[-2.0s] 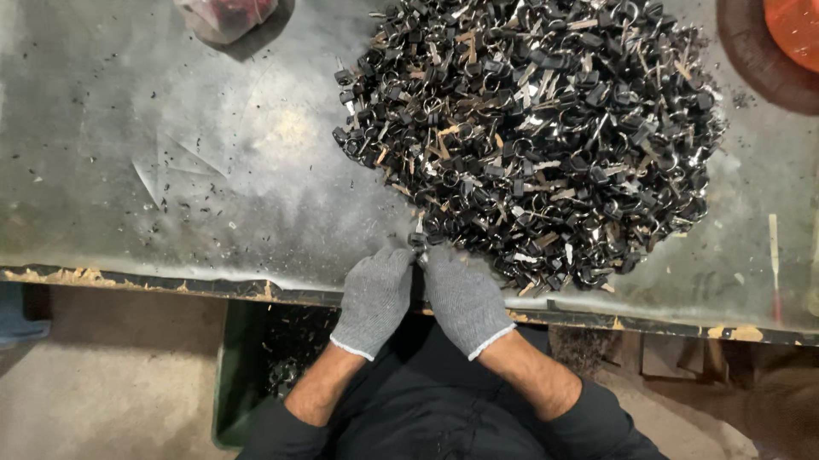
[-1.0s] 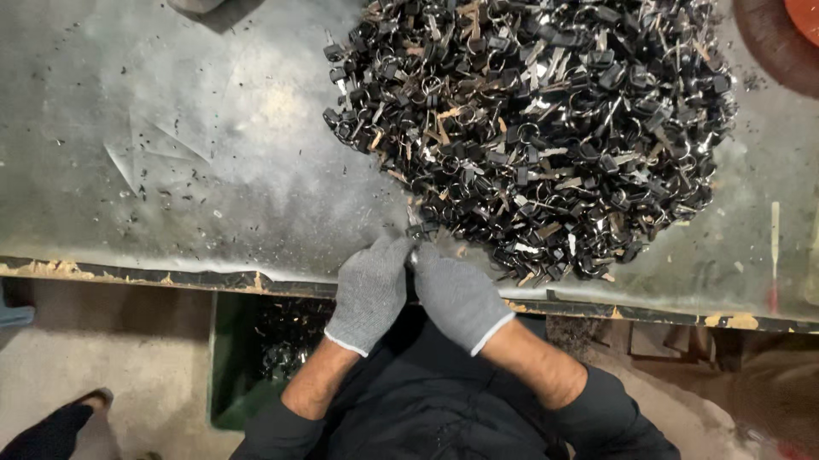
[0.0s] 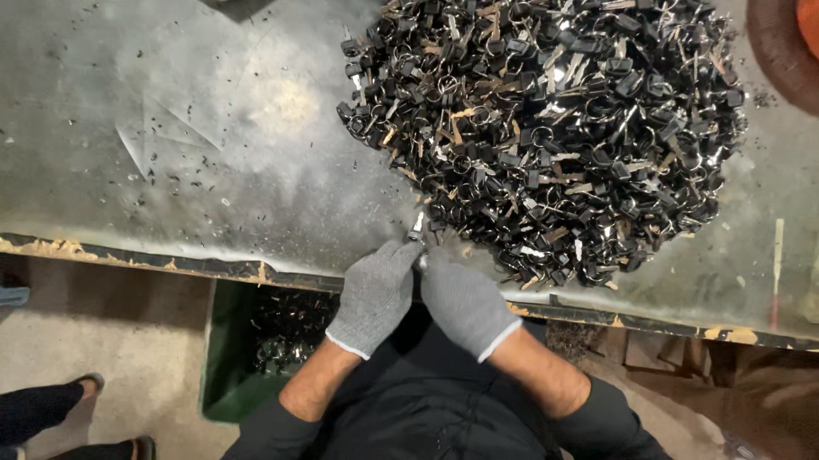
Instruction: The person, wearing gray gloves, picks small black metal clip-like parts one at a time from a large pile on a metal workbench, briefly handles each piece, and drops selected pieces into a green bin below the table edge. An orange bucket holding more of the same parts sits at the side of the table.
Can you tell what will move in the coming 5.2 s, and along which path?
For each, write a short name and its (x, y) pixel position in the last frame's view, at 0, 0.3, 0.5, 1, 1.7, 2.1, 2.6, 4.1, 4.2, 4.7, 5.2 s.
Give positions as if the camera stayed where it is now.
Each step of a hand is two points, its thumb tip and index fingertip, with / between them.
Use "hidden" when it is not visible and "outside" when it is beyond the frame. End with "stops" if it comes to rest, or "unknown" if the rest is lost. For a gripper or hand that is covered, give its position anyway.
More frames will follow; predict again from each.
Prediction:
black-headed keys on a ring: hidden hidden hidden hidden hidden hidden hidden hidden hidden (436, 272) (440, 247)
left hand: (406, 267)/(417, 249) (412, 265)/(416, 253) (416, 284)/(411, 267) (419, 254)/(420, 226) (411, 260)/(412, 246) (412, 262)/(413, 246) (409, 259)/(413, 237) (382, 332)/(398, 313) (393, 328)/(403, 312) (423, 289)/(425, 256) (413, 270)/(421, 249)
right hand: (444, 268)/(453, 259) (439, 262)/(455, 253) (436, 275)/(450, 258) (445, 270)/(467, 265) (426, 273)/(443, 263) (431, 269)/(444, 252) (433, 276)/(450, 271) (430, 278)/(448, 264) (430, 281)/(444, 254) (453, 288)/(454, 260) (455, 261)/(466, 248)

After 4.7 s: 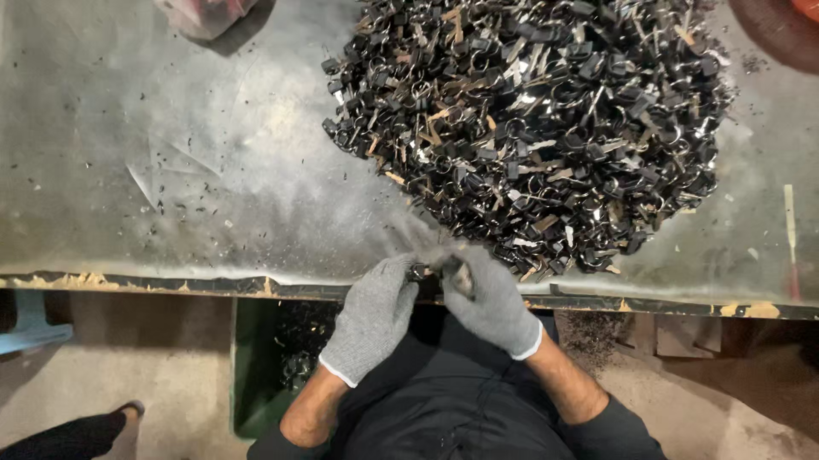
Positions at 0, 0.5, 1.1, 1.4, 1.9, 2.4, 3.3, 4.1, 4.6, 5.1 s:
black-headed keys on a ring: (426, 270) (431, 246) (416, 237) (418, 233) (412, 234) (416, 233) (417, 248) (416, 243) hidden hidden
black-headed keys on a ring: hidden hidden hidden hidden hidden hidden hidden hidden (417, 254) (433, 252)
left hand: (413, 287)/(412, 255) (406, 271)/(411, 250) (402, 258)/(404, 245) (405, 264)/(409, 246) (403, 260)/(406, 246) (402, 259)/(404, 243) (404, 260)/(401, 257) (412, 265)/(398, 269) (405, 250)/(420, 222) (431, 251)/(417, 230)
right hand: (446, 285)/(444, 257) (447, 258)/(456, 245) (429, 261)/(436, 245) (440, 261)/(436, 238) (427, 267)/(442, 255) (435, 268)/(434, 240) (425, 271)/(447, 255) (428, 265)/(443, 251) (419, 302)/(433, 284) (440, 282)/(456, 253)

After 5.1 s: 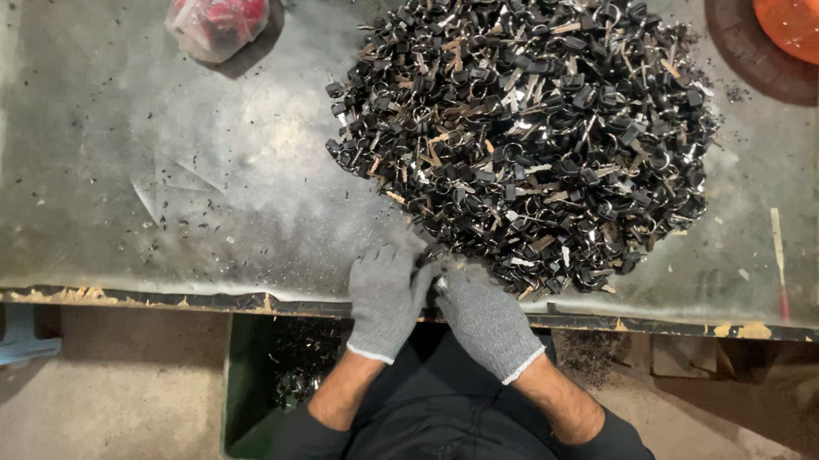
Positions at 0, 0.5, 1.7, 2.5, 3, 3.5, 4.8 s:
black-headed keys on a ring: (433, 271) (435, 266) (423, 255) (424, 270) (423, 265) hidden hidden
left hand: (431, 270)/(417, 249) (421, 274)/(427, 248) (406, 276)/(414, 262) (408, 282)/(403, 274) (415, 287)/(408, 288) (366, 305)/(372, 290) (432, 279)/(437, 265)
right hand: (439, 300)/(455, 272) (439, 298)/(456, 277) (438, 273)/(444, 265) (429, 295)/(445, 277) (434, 286)/(451, 273) (427, 292)/(447, 280) (458, 294)/(467, 285)

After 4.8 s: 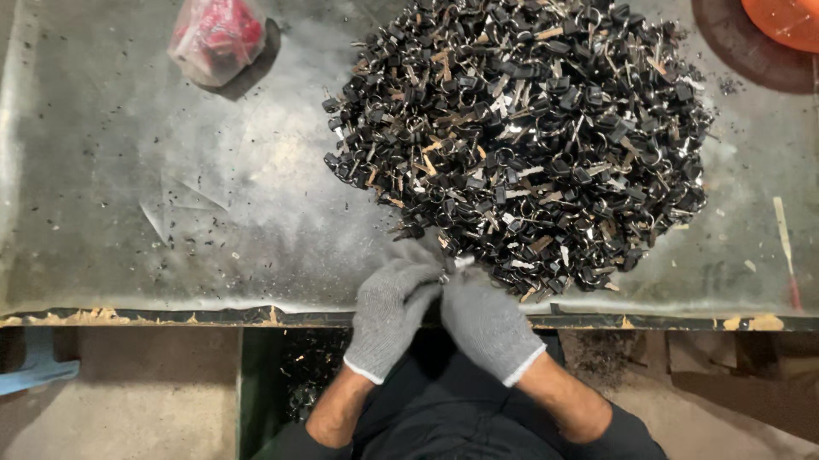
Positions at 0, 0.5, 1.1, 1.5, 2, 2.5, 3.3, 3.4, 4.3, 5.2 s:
black-headed keys on a ring: (447, 271) (418, 267) (414, 266) (416, 268) (420, 264) (420, 265) (425, 259) (426, 259) hidden hidden
left hand: (432, 284)/(436, 270) (410, 284)/(411, 272) (413, 284)/(408, 269) (413, 283)/(406, 260) (409, 280)/(410, 274) (411, 282)/(410, 274) (407, 286)/(409, 267) (409, 285)/(410, 269) (401, 278)/(413, 254) (403, 281)/(402, 264)
right hand: (460, 298)/(469, 289) (427, 296)/(441, 286) (438, 294)/(447, 279) (427, 298)/(441, 285) (438, 279)/(439, 271) (439, 277)/(449, 278) (436, 293)/(442, 287) (446, 281)/(456, 281) (434, 279)/(444, 277) (425, 287)/(437, 277)

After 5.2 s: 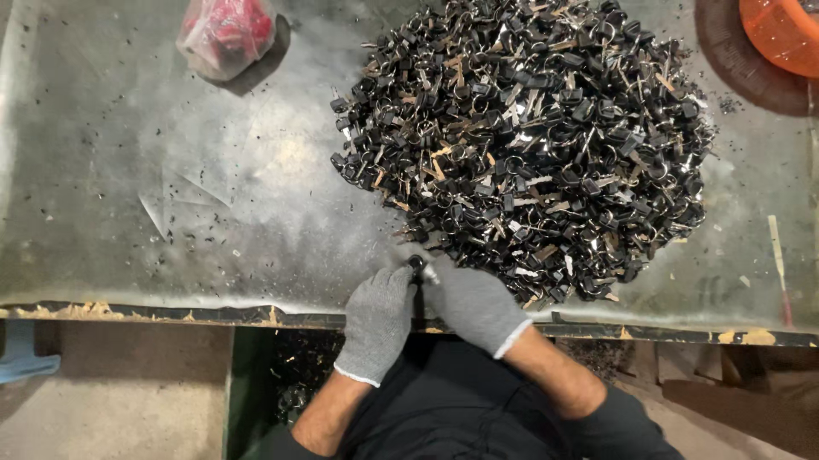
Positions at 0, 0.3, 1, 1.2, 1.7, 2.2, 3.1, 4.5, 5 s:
left hand: (407, 285)/(407, 268) (405, 296)/(417, 266) (412, 292)/(409, 293) (416, 291)/(404, 273) (417, 294)/(414, 288) (415, 284)/(431, 263) (414, 288)/(412, 278) (408, 298)/(418, 269) (412, 299)/(408, 292)
right hand: (429, 292)/(441, 282) (437, 297)/(441, 285) (449, 291)/(456, 284) (424, 310)/(429, 288) (444, 292)/(447, 284) (432, 327)/(438, 290) (431, 300)/(442, 281) (435, 298)/(443, 280) (435, 305)/(426, 257)

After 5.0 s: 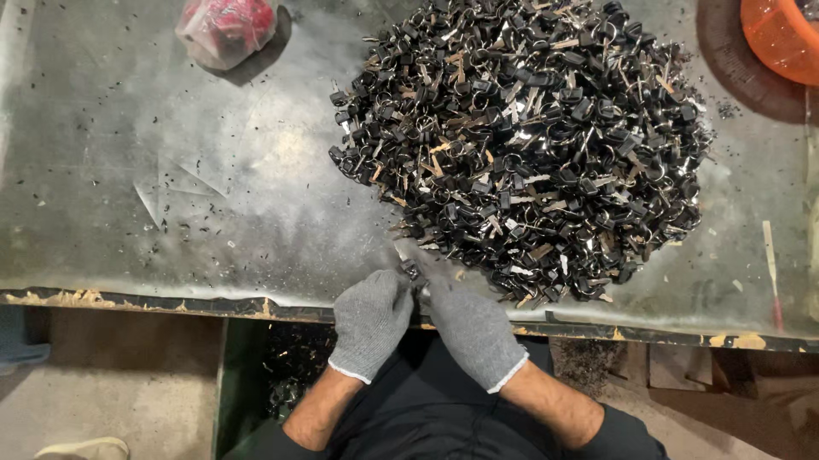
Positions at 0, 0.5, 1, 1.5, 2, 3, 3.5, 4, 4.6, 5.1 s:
black-headed keys on a ring: hidden hidden hidden (411, 274) (416, 261) (411, 261) (412, 263) (421, 265) (425, 260) (419, 266)
left hand: (407, 294)/(403, 287) (414, 289)/(412, 285) (408, 246)/(399, 228) (403, 287)/(382, 246) (406, 287)/(408, 273) (402, 285)/(404, 279) (407, 286)/(408, 265) (409, 285)/(406, 277) (400, 289)/(408, 266) (406, 286)/(403, 270)
right hand: (429, 301)/(421, 252) (429, 298)/(444, 278) (430, 300)/(428, 262) (424, 304)/(426, 256) (419, 296)/(423, 255) (439, 291)/(438, 273) (424, 293)/(423, 270) (430, 286)/(444, 280) (437, 288)/(440, 284) (429, 286)/(447, 273)

